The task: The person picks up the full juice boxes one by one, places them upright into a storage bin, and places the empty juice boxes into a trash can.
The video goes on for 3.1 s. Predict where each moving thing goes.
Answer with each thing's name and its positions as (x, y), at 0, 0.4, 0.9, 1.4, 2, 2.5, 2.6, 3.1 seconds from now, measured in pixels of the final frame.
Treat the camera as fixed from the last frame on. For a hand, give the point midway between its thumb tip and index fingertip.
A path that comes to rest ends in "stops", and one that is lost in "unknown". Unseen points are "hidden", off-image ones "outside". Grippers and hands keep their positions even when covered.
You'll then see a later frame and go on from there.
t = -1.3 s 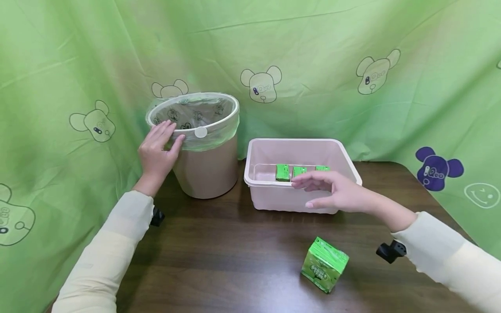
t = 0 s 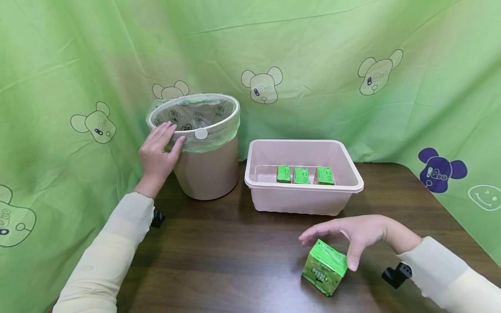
green juice box: (325, 268) (325, 268) (324, 269) (320, 258) (307, 224) (289, 178) (284, 168) (259, 123)
right hand: (339, 250) (339, 258) (340, 263) (337, 252) (327, 219) (310, 173) (306, 162) (281, 116)

